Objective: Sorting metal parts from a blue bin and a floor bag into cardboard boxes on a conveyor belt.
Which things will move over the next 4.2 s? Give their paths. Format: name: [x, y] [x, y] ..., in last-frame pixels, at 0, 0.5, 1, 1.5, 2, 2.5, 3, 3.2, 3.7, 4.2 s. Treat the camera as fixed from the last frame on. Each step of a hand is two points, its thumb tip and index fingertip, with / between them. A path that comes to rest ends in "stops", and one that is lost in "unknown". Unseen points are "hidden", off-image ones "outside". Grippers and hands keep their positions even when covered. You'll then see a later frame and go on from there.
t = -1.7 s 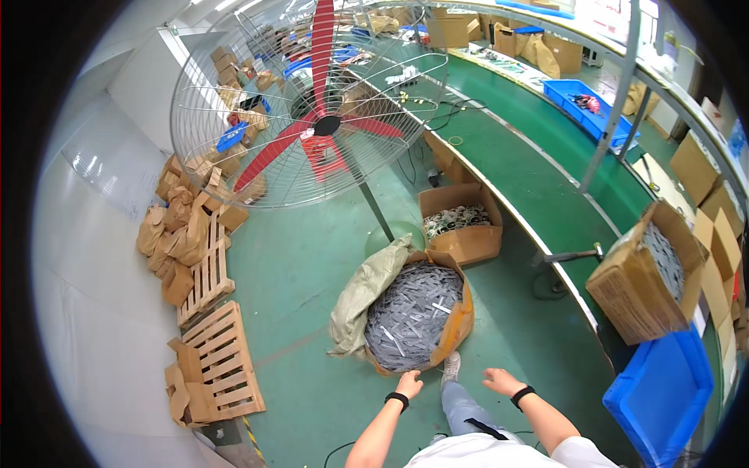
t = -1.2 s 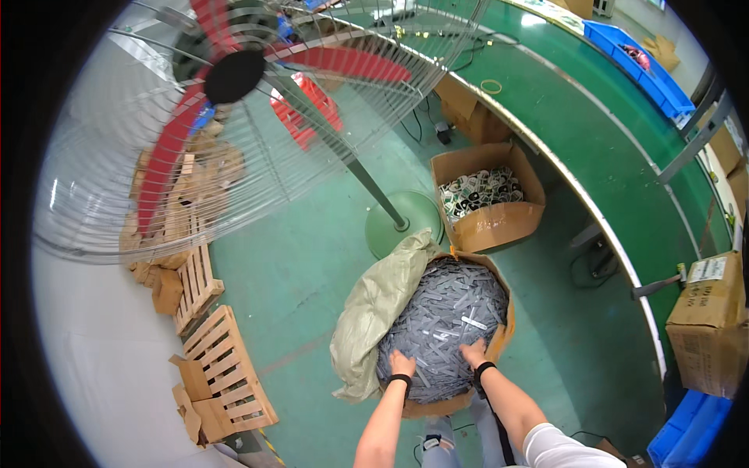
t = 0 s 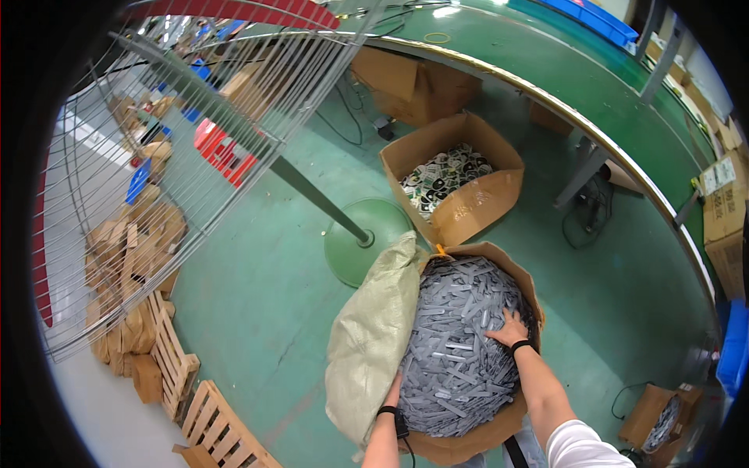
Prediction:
small bunch of grey metal strips: hidden hidden hidden [442, 365] [432, 366] [443, 364] [451, 357] [481, 344] [691, 327] hidden
left hand: [401, 368]/[384, 365] [418, 379]/[402, 367] [425, 383]/[399, 364] [430, 387]/[417, 368] [439, 395]/[426, 375] [447, 398]/[441, 373] [454, 410]/[455, 377] [483, 421]/[495, 383] unknown
right hand: [488, 334]/[506, 310] [478, 351]/[486, 324] [467, 362]/[478, 330] [456, 374]/[455, 346] [446, 388]/[442, 367] [459, 389]/[450, 376] [473, 404]/[459, 378] [508, 413]/[495, 381] [710, 389]/[714, 364] unknown

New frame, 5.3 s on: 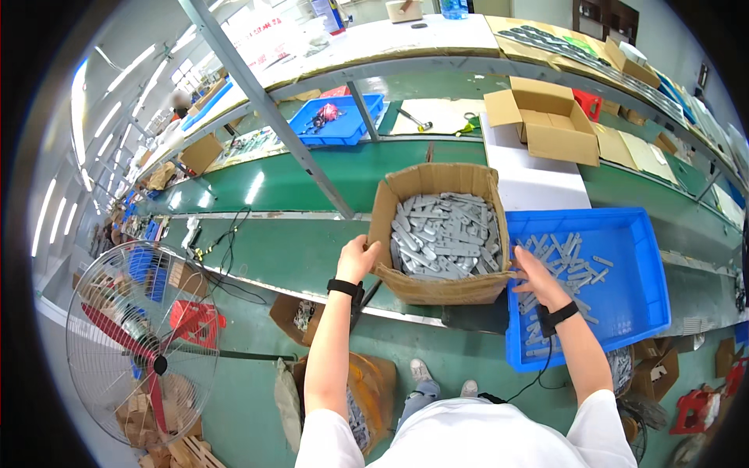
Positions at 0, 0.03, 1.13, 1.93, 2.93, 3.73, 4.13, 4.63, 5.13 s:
cardboard box of grey metal strips: [442, 234] [443, 233] [464, 219] [400, 182] [410, 138] stops
large blue plastic bin: [585, 284] [585, 284] [585, 284] [585, 284] [544, 280] [447, 256] stops
black-handled hammer: [369, 295] [369, 295] [369, 295] [369, 295] [348, 254] [326, 260] stops
left hand: [379, 242]/[369, 246] [380, 240]/[369, 245] [389, 185]/[394, 193] [357, 137]/[356, 134] [347, 275]/[341, 274] [329, 385]/[322, 380] [348, 431]/[340, 429] [340, 435]/[335, 440] [334, 429]/[342, 440]
right hand: [520, 247]/[512, 250] [519, 243]/[513, 245] [517, 191]/[516, 188] [432, 120]/[437, 116] [454, 270]/[467, 263] [345, 308]/[341, 292] [370, 413]/[368, 404] [363, 399]/[377, 388] [383, 386]/[403, 386]

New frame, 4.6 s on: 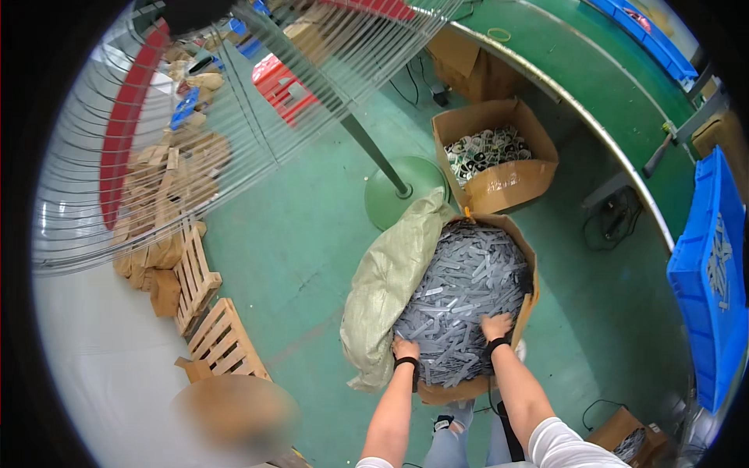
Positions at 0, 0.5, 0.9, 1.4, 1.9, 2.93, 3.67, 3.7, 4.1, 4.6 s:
large bunch of grey metal strips: hidden hidden hidden [462, 350] [463, 347] [475, 337] [473, 319] [473, 317] [468, 306] [673, 267]
left hand: [413, 338]/[398, 338] [409, 323]/[399, 338] [403, 337]/[404, 340] [422, 343]/[404, 332] [439, 337]/[421, 321] [475, 325]/[455, 301] [467, 328]/[444, 293] [465, 327]/[442, 292] [465, 316]/[447, 273] [710, 259]/[682, 200]
right hand: [486, 316]/[510, 314] [511, 314]/[523, 327] [510, 324]/[516, 328] [506, 330]/[508, 330] [495, 332]/[495, 332] [494, 314]/[480, 315] [494, 306]/[477, 307] [493, 306]/[476, 307] [502, 283]/[488, 281] [718, 259]/[705, 248]

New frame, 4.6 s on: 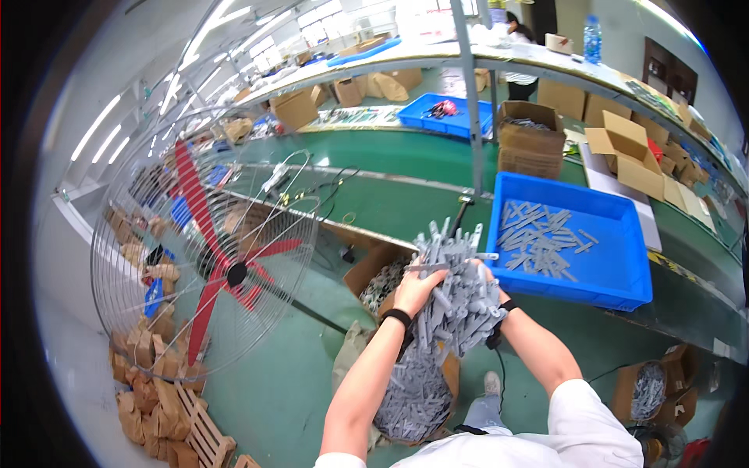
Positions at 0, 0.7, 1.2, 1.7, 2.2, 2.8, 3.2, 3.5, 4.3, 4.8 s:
large bunch of grey metal strips: [453, 287] [563, 240] [553, 242] stops
left hand: [439, 275]/[424, 262] [567, 231]/[553, 222] [423, 334]/[423, 336] [381, 385]/[366, 387] [385, 371]/[372, 377] [390, 367]/[374, 367] [394, 372]/[377, 363] [395, 377]/[379, 366] [398, 379]/[382, 367] [410, 371]/[391, 367]
right hand: [465, 263]/[449, 268] [588, 222]/[583, 226] [480, 333]/[474, 332] [423, 349]/[438, 343] [425, 351]/[443, 340] [420, 357]/[432, 342] [420, 359]/[432, 350] [419, 361]/[426, 345] [418, 370]/[422, 358] [418, 373]/[417, 365]

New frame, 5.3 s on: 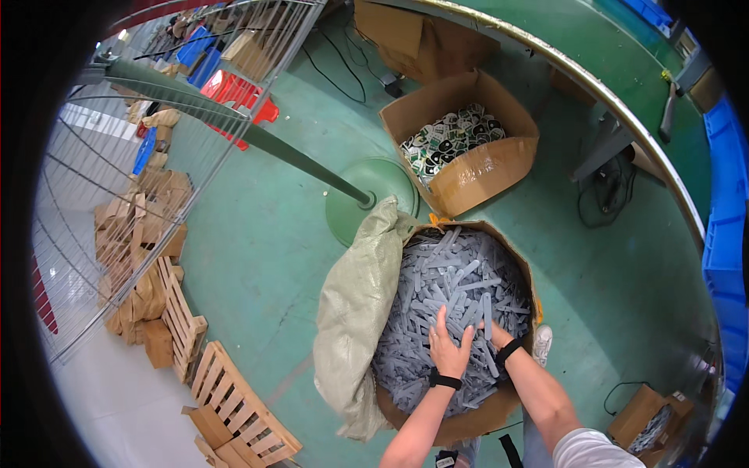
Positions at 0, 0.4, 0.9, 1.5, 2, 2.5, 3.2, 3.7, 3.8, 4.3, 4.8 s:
large bunch of grey metal strips: [463, 322] [456, 343] [452, 362] hidden [744, 271] [737, 261] hidden hidden hidden hidden hidden
single grey metal strip: hidden hidden hidden hidden hidden hidden [600, 267] [600, 267] [598, 269] [587, 277] [589, 286]
left hand: [472, 329]/[442, 309] [468, 363]/[434, 341] [489, 405]/[439, 380] unknown

